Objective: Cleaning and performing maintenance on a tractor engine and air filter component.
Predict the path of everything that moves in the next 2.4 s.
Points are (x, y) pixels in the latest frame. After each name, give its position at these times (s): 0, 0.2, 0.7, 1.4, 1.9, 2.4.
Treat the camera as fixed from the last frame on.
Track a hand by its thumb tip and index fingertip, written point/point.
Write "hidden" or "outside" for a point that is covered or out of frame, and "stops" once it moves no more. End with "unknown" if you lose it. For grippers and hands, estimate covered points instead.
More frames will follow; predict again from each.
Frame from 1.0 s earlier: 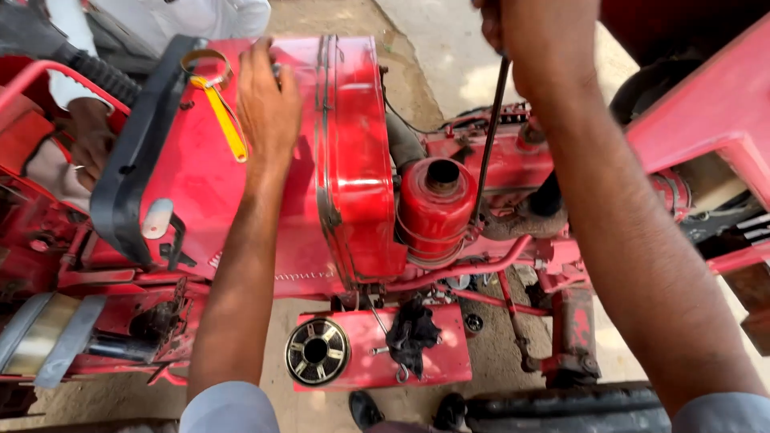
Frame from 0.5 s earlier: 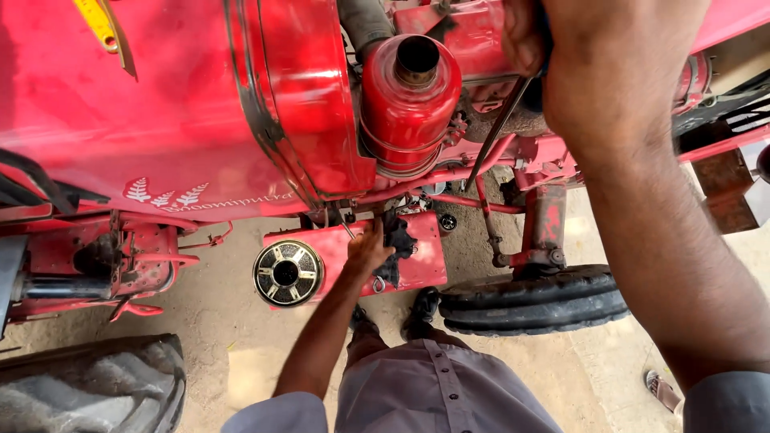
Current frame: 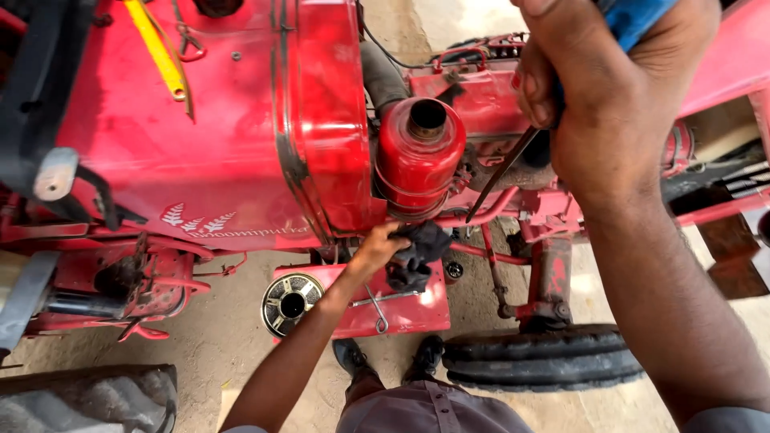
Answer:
black cloth rag: (416, 253) (431, 215) (448, 127) (440, 144) (444, 128) (445, 115)
long screwdriver with blue handle: (534, 130) (544, 105) outside outside (468, 20) (447, 47)
left hand: (408, 240)/(414, 231) (412, 189)/(419, 176) (415, 102)/(424, 81) (413, 149)/(424, 130) (399, 114)/(405, 68) (417, 111)/(421, 84)
right hand: outside/(526, 45) outside/(575, 4) outside outside unknown

